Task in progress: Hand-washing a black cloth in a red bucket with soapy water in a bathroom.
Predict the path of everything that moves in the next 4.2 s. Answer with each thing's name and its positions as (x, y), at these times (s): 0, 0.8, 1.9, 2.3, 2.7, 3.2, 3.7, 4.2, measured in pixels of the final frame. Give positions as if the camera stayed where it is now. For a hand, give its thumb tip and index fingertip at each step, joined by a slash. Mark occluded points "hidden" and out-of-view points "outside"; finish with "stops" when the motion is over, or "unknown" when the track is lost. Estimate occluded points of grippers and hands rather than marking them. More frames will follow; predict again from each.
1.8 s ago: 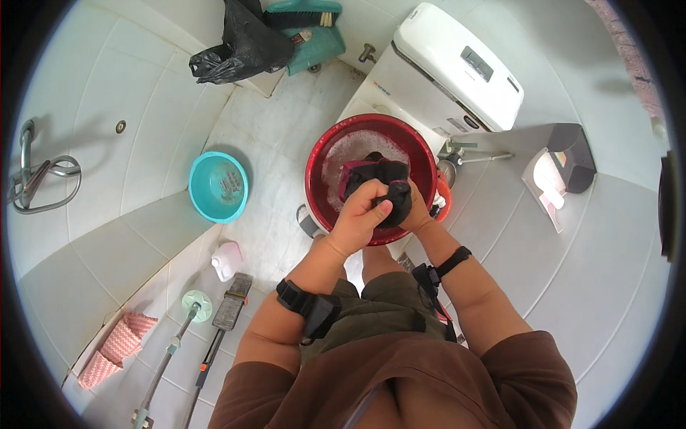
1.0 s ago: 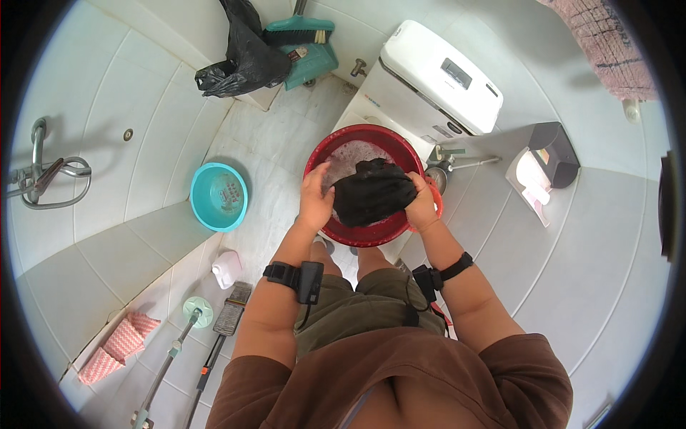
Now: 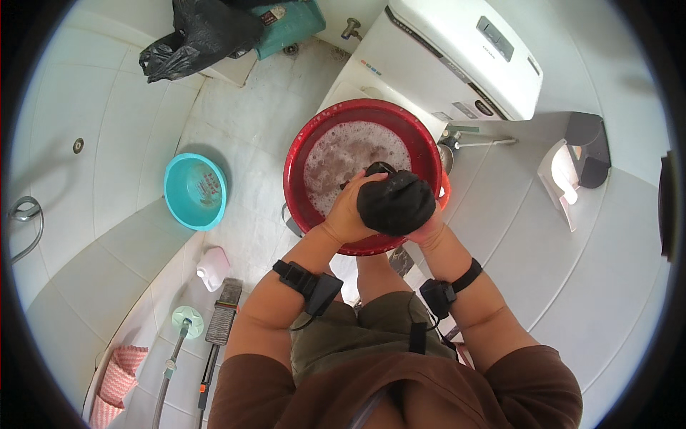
black cloth: (396, 203) (381, 207) (377, 186) (355, 186) (360, 183) (350, 175) (316, 192) (335, 198)
left hand: (390, 222)/(393, 185) (374, 212)/(382, 183) (390, 220)/(379, 187) (374, 216)/(370, 192) (384, 207)/(379, 185) (375, 194)/(359, 177) (341, 214)/(326, 195) (358, 225)/(334, 200)
right hand: (417, 185)/(393, 179) (380, 173)/(370, 192) (400, 191)/(385, 192) (392, 192)/(379, 194) (379, 182)/(360, 187) (375, 185)/(370, 188) (420, 193)/(430, 182) (425, 198)/(424, 180)

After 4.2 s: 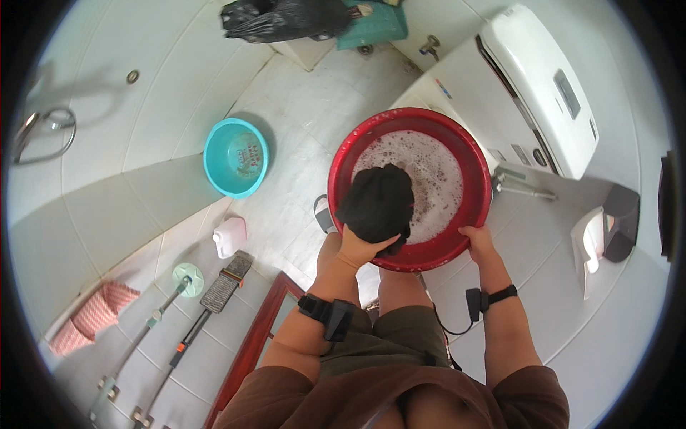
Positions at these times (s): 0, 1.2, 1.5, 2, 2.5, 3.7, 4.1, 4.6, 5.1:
black cloth: (378, 204) (201, 194) (198, 196) (185, 202) (182, 212) (152, 190) (120, 178) stops
red plastic basin: (409, 190) (225, 172) (213, 154) (186, 152) (165, 160) (184, 188) (143, 172) (142, 162) (140, 164)
left hand: (393, 237)/(376, 205) (232, 210)/(218, 193) (228, 207)/(213, 193) (213, 210)/(202, 198) (210, 221)/(198, 209) (180, 206)/(167, 192) (150, 221)/(154, 210) (168, 229)/(168, 212) (170, 231)/(171, 216)
right hand: (459, 229)/(463, 211) (264, 157)/(274, 148) (235, 139)/(250, 126) (197, 133)/(204, 111) (175, 149)/(170, 128) (230, 164)/(234, 153) (217, 146)/(220, 127) (74, 102)/(76, 82) (109, 95)/(107, 101)

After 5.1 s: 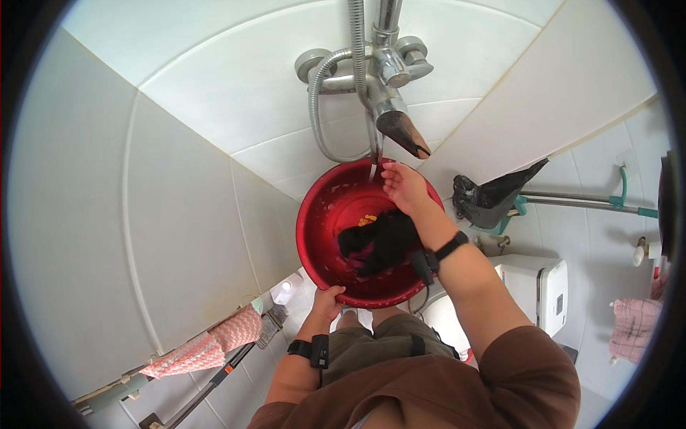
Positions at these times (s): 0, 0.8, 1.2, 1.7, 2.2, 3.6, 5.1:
left hand: (342, 288)/(339, 273) (342, 288)/(338, 272) (335, 292)/(331, 278) (316, 278)/(306, 261) (320, 275)/(317, 263) (316, 283)/(303, 268) (314, 285)/(301, 269)
right hand: (395, 164)/(386, 164) (381, 185)/(380, 181) (418, 181)/(421, 184) (430, 184)/(429, 185) (433, 193)/(434, 187) (428, 180)/(426, 167) (425, 179)/(422, 173)

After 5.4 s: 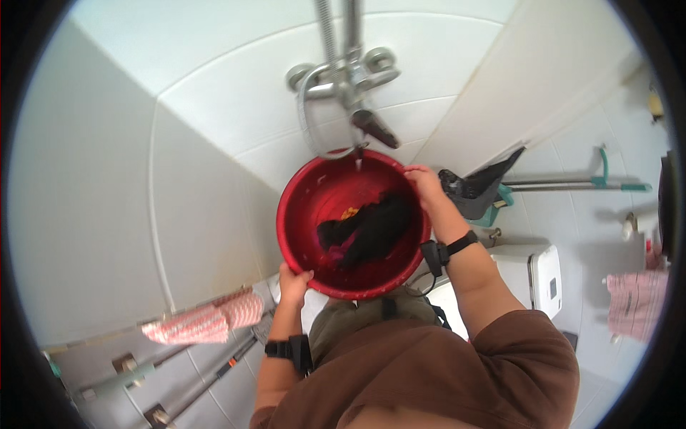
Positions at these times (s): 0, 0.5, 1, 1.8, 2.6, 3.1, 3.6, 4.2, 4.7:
left hand: (309, 273)/(301, 258) (305, 271)/(293, 254) (309, 265)/(300, 243) (306, 263)/(296, 245) (315, 260)/(299, 251) (306, 269)/(294, 255) (304, 270)/(292, 256) (300, 268)/(288, 255) (295, 260)/(286, 254)
right hand: (406, 175)/(404, 169) (399, 175)/(399, 170) (404, 176)/(403, 172) (404, 172)/(404, 168) (407, 154)/(403, 154) (404, 161)/(401, 158) (403, 165)/(402, 164) (401, 155)/(398, 160) (402, 152)/(397, 160)

